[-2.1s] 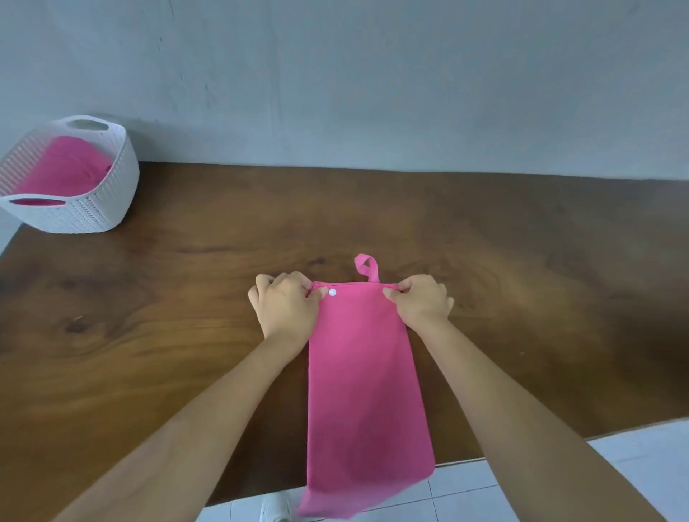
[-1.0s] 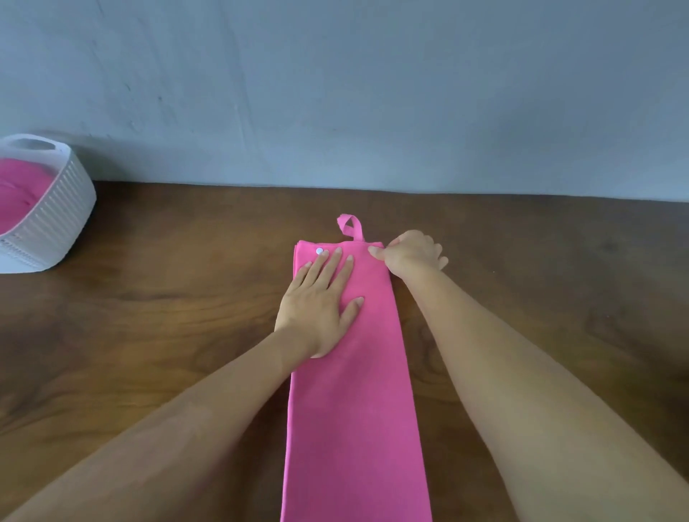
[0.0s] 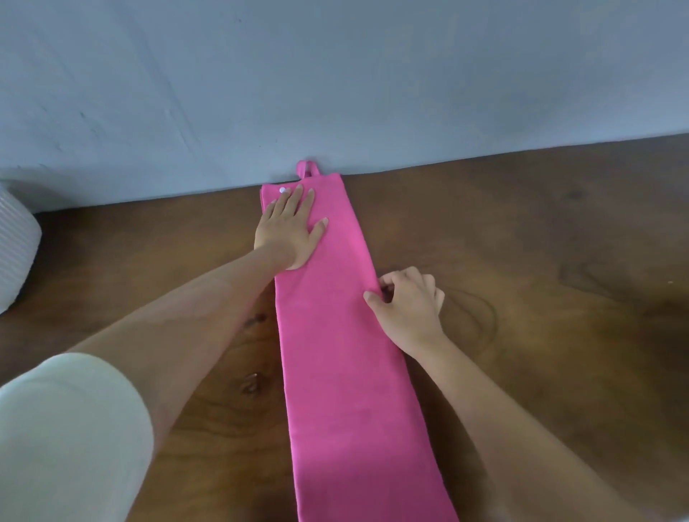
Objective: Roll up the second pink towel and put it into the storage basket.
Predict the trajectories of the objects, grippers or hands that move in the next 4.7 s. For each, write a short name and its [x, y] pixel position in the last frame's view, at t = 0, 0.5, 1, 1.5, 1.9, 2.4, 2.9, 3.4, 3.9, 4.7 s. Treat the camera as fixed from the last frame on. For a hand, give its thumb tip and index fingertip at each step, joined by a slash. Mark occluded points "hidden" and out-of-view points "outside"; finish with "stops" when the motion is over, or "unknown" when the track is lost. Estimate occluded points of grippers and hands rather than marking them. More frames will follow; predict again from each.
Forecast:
pink towel with hanging loop: [342, 350] [346, 364] [349, 363] [367, 355] [404, 361] [440, 357] [438, 359] [436, 358] [421, 359] [406, 362]
left hand: [323, 217]/[308, 190] [322, 219]/[306, 195] [313, 234]/[307, 214] [279, 262]/[264, 243] [262, 291]/[229, 271] [411, 331]/[389, 283] [460, 349]/[448, 298] [455, 347]/[435, 295] [437, 354]/[424, 302] [229, 340]/[208, 292]
right hand: [366, 286]/[376, 286] [410, 398]/[415, 415] [478, 487]/[475, 497] [518, 402]/[551, 437] [523, 328]/[550, 343] [543, 304]/[564, 328] [617, 319]/[640, 333] [587, 299]/[588, 302] [442, 339]/[455, 303] [437, 345]/[456, 309]

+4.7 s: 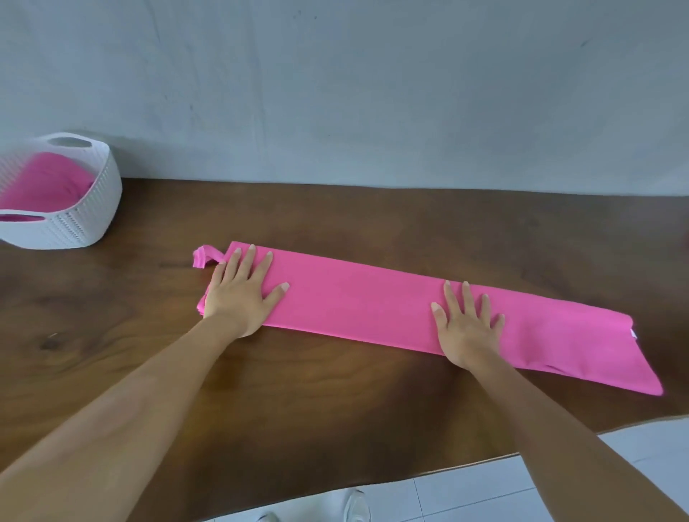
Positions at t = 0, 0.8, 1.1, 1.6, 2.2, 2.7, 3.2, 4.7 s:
pink towel with hanging loop: [415, 312] [413, 312] [411, 312] [421, 309] [433, 313] [434, 315] [446, 319] [538, 321]
left hand: [284, 281]/[267, 248] [419, 306]/[410, 274] [467, 310]/[458, 280] [470, 313]/[457, 282] [469, 314]/[454, 285] [496, 321]/[462, 289] [498, 339]/[460, 307] [542, 372]/[491, 359]
right hand: [437, 303]/[450, 283] [467, 327]/[466, 296] [493, 333]/[492, 298] [580, 338]/[572, 302] [634, 347]/[640, 349] [637, 361]/[665, 378] [641, 360]/[656, 374] [639, 332]/[602, 313]

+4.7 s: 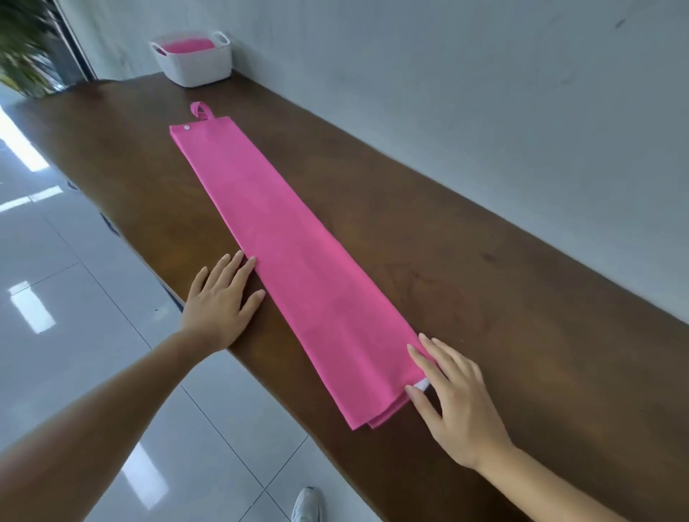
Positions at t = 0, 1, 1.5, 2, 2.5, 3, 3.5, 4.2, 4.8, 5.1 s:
pink towel with hanging loop: [274, 231] [312, 265] [333, 271] [335, 274] [322, 278] [319, 293] [319, 294] [321, 295] [319, 292] [318, 289]
left hand: [260, 288]/[250, 255] [394, 427]/[379, 400] [389, 410]/[380, 398] [380, 401]/[375, 402] [373, 422]/[370, 430] [368, 441]/[363, 447] [375, 429]/[355, 438] [377, 450]/[370, 457] [357, 419]/[340, 433] [354, 409]/[335, 427]
right hand: [412, 381]/[410, 343] [417, 387]/[442, 377] [414, 393]/[432, 384] [426, 399]/[422, 371] [418, 401]/[415, 385] [418, 414]/[417, 411] [409, 401]/[426, 402] [426, 420]/[424, 407] [416, 392]/[424, 386] [405, 373]/[424, 372]

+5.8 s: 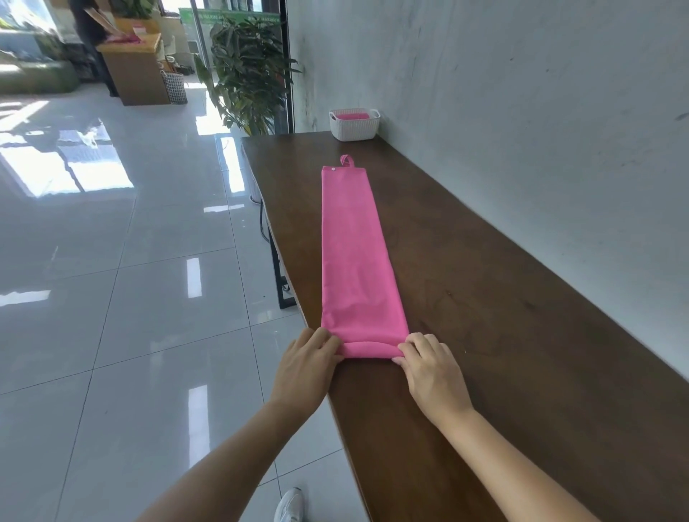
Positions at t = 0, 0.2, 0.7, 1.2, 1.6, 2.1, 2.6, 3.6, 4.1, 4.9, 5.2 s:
pink towel with hanging loop: [355, 250] [355, 251] [354, 263] [356, 262] [355, 260] [351, 269] [350, 267] [349, 277] [350, 273] [350, 284] [350, 278]
left hand: [339, 353]/[336, 355] [340, 342]/[335, 348] [344, 350]/[333, 353] [345, 362]/[345, 366] [342, 351]/[337, 354] [343, 347]/[330, 364] [340, 351]/[332, 344] [329, 346]/[309, 349] [332, 343]/[325, 338] [318, 334]/[316, 339] [334, 357]/[325, 337]
right hand: [398, 356]/[404, 353] [399, 348]/[405, 353] [405, 352]/[412, 357] [406, 347]/[409, 360] [402, 365]/[404, 349] [405, 356]/[405, 366] [401, 335]/[409, 347] [402, 355]/[408, 359] [397, 331]/[408, 344] [388, 344]/[399, 351] [386, 327]/[413, 354]

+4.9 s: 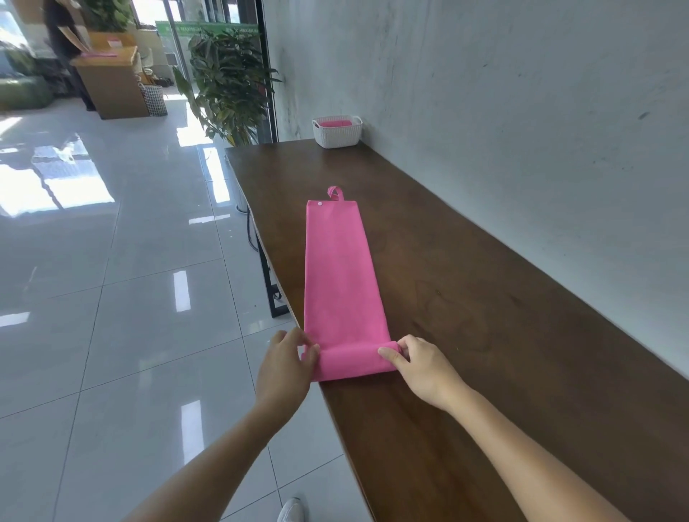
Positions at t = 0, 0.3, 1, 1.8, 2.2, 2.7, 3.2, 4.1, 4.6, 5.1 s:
pink towel with hanging loop: [342, 288] [341, 283] [344, 291] [345, 284] [346, 293] [346, 291] [340, 280] [338, 266] [338, 255] [335, 255]
left hand: [313, 340]/[311, 345] [330, 362]/[321, 343] [330, 346]/[313, 351] [332, 356]/[331, 332] [328, 345]/[327, 337] [326, 324]/[330, 324] [334, 330]/[325, 316] [330, 280]/[324, 282] [332, 292]/[331, 276] [326, 268]/[326, 277]
right hand: [382, 346]/[393, 352] [380, 329]/[407, 354] [387, 347]/[390, 336] [382, 320]/[393, 319] [382, 343]/[387, 325] [379, 320]/[384, 329] [381, 300]/[385, 313] [387, 276]/[379, 280] [369, 262]/[370, 273] [363, 264]/[367, 273]

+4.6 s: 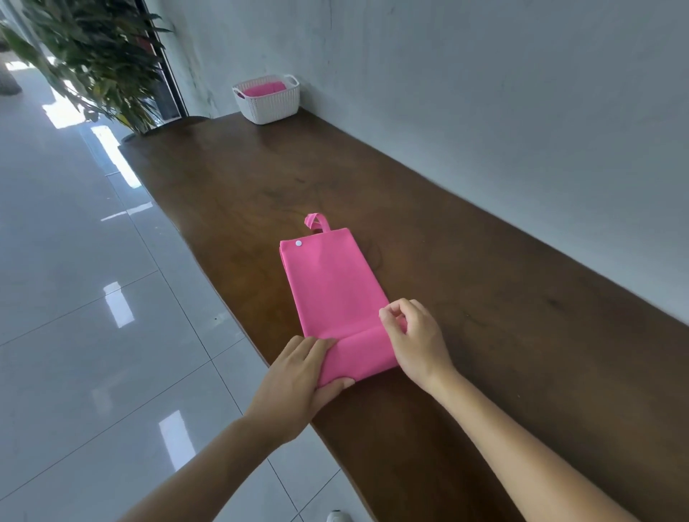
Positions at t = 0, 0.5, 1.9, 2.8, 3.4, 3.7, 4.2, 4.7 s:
pink towel with hanging loop: [340, 307] [337, 310] [342, 304] [340, 320] [342, 307] [343, 299] [338, 324] [338, 325]
left hand: [355, 379]/[338, 339] [338, 346]/[330, 338] [334, 339]/[314, 298] [312, 316]/[310, 325] [334, 338]/[320, 292] [329, 326]/[322, 278] [326, 337]/[324, 306] [360, 359]/[363, 290]
right hand: [384, 307]/[385, 318] [384, 320]/[384, 321] [375, 311]/[384, 292] [376, 326]/[383, 292] [368, 283]/[377, 286] [363, 297]/[372, 267] [372, 347]/[377, 289] [359, 350]/[380, 305]

